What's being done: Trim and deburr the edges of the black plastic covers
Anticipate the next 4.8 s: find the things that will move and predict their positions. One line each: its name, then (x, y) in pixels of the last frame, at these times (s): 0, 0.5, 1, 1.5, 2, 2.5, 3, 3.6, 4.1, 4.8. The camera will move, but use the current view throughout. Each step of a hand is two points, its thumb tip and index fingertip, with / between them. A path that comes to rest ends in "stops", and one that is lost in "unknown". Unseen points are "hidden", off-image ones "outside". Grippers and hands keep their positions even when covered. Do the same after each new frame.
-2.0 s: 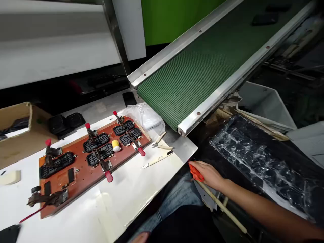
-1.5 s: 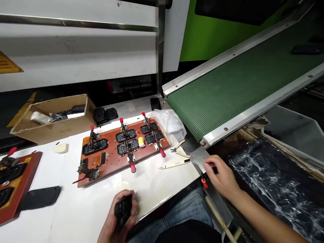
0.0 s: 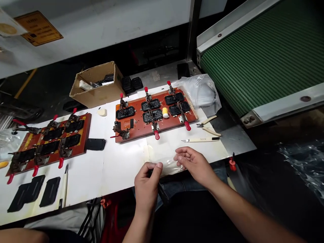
black plastic cover: (162, 194) (159, 194) (163, 200) (168, 208) (161, 207) (161, 223) (166, 212) (168, 215) (166, 212) (165, 204)
small clear plastic bag: (170, 166) (169, 164) (167, 162) (162, 168) (167, 175) (169, 179) (171, 188) (174, 186) (174, 183) (170, 178)
left hand: (160, 164)/(158, 173) (158, 162)/(160, 169) (158, 169)/(143, 156) (171, 172)/(169, 166) (165, 171)/(165, 179) (176, 183)/(180, 188) (170, 175)/(167, 186) (169, 172)/(168, 182) (171, 176)/(170, 182) (163, 168)/(163, 171)
right hand: (177, 156)/(176, 153) (180, 152)/(178, 156) (178, 155)/(180, 158) (173, 172)/(168, 158) (176, 174)/(171, 166) (175, 180)/(176, 182) (172, 176)/(176, 178) (173, 171)/(172, 165) (174, 172)/(176, 169) (172, 165)/(172, 160)

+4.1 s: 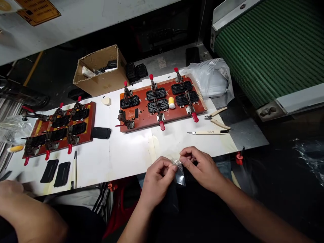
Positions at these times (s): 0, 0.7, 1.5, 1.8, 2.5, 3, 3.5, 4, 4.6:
black plastic cover: (171, 200) (170, 192) (170, 195) (165, 217) (151, 175) (157, 163) (167, 161) (163, 161) (167, 170)
small clear plastic bag: (179, 173) (175, 168) (168, 157) (164, 162) (155, 170) (157, 161) (165, 160) (165, 161) (169, 169)
left hand: (177, 166)/(175, 172) (168, 158)/(168, 161) (162, 164)/(164, 171) (159, 201)/(162, 186) (145, 175)/(143, 168) (161, 171)/(157, 164) (166, 177)/(165, 169) (158, 172)/(156, 174) (164, 167)/(164, 169)
right hand: (180, 162)/(181, 159) (177, 155)/(178, 151) (180, 153)/(181, 155) (179, 158)/(178, 159) (172, 179)/(158, 179) (172, 174)/(158, 173) (174, 168)/(162, 162) (176, 161)/(169, 153) (174, 167)/(172, 164)

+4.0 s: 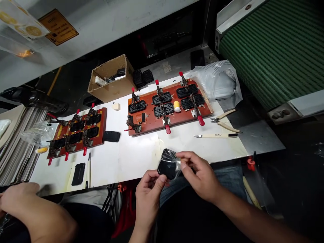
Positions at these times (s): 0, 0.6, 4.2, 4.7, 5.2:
black plastic cover: (169, 165) (173, 174) hidden hidden hidden
small clear plastic bag: (171, 165) (175, 173) hidden hidden hidden
black plastic cover: hidden hidden (104, 84) (133, 161) (129, 151)
black plastic cover: hidden hidden (94, 87) (130, 165) (129, 153)
black plastic cover: hidden hidden (89, 91) (128, 168) (128, 155)
left hand: (164, 175)/(162, 177) (170, 171)/(170, 172) unknown
right hand: (182, 165)/(175, 157) (180, 171)/(178, 168) (108, 115)/(93, 63) unknown

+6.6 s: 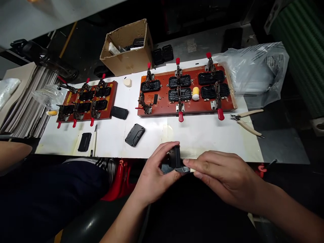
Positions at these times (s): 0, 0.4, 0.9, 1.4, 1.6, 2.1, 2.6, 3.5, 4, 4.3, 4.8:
cream-handled craft knife: (191, 170) (192, 172) (195, 156) (201, 155) (206, 144) (198, 165) (197, 154) (204, 141) (206, 160) (241, 133) (221, 139)
black plastic cover: (175, 158) (176, 158) (180, 163) (193, 166) (192, 166) (180, 154) (182, 152) (195, 167) (194, 157) (220, 139) (222, 136)
left hand: (183, 169)/(179, 144) (184, 170)/(181, 145) (189, 178)/(186, 150) (198, 185)/(196, 155) (199, 186)/(195, 155) (177, 156)/(173, 140) (182, 164)/(181, 140) (192, 183)/(196, 155) (197, 171)/(189, 149) (147, 139)/(136, 128) (139, 134)/(132, 125)
right hand: (199, 174)/(183, 162) (200, 175)/(185, 164) (202, 158)/(190, 148) (189, 157)/(201, 159) (192, 149)/(202, 153) (188, 176)/(188, 160) (199, 159)/(188, 147) (206, 147)/(198, 139) (198, 160)/(197, 153) (228, 135)/(231, 127) (221, 143)/(213, 133)

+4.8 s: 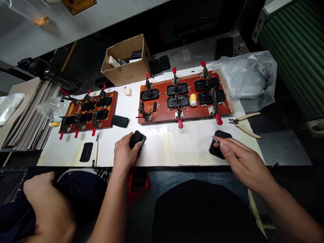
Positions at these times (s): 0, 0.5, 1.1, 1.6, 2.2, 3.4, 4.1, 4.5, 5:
cream-handled craft knife: (221, 143) (193, 167) (192, 173) (209, 152) (205, 160) (206, 144) (233, 143) (242, 148) (196, 168)
black plastic cover: (136, 139) (168, 158) (177, 161) (187, 168) (186, 162) (192, 174) (190, 142) (199, 142) (199, 142)
black plastic cover: (137, 144) (137, 144) (137, 144) (137, 144) (137, 144) (137, 144) (137, 144) (137, 144) (166, 156)
left hand: (140, 142)/(133, 133) (170, 167)/(168, 145) (180, 172)/(179, 148) (193, 183)/(187, 153) (186, 171)/(187, 150) (188, 188)/(199, 161) (187, 144)/(181, 137) (164, 143)/(156, 135) (167, 164)/(166, 144)
right hand: (221, 148)/(213, 138) (202, 170)/(189, 160) (199, 176)/(184, 166) (200, 159)/(194, 147) (196, 165)/(191, 156) (208, 147)/(201, 142) (224, 147)/(226, 138) (229, 149)/(228, 140) (204, 172)/(190, 159)

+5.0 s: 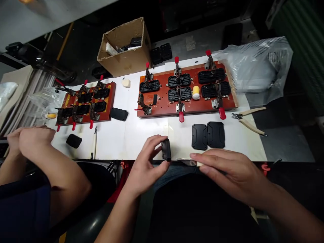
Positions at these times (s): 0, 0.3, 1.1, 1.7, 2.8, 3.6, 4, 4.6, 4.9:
cream-handled craft knife: (198, 163) (191, 167) (193, 159) (208, 161) (197, 166) (234, 135) (203, 140) (230, 136) (230, 136)
black plastic cover: (216, 134) (216, 134) (216, 134) (216, 134) (216, 134) (216, 134) (192, 136) (191, 139) (191, 139)
black plastic cover: (166, 150) (173, 154) (176, 158) (183, 153) (181, 157) (168, 145) (164, 140) (160, 141) (160, 141)
small yellow and white bottle: (196, 92) (196, 92) (196, 92) (196, 92) (196, 92) (196, 92) (196, 92) (192, 93) (196, 136)
left hand: (167, 158)/(167, 138) (173, 166)/(176, 141) (177, 170)/(180, 146) (180, 158)/(168, 136) (185, 170)/(184, 146) (176, 150)/(164, 139) (165, 142)/(155, 133) (195, 149)/(191, 126) (194, 151)/(188, 127)
right hand: (206, 167)/(192, 154) (197, 172)/(182, 161) (199, 159)/(186, 150) (191, 164)/(193, 161) (203, 168)/(190, 157) (225, 139)/(226, 128) (201, 139)/(202, 128) (192, 90)/(197, 87) (199, 135)/(193, 124)

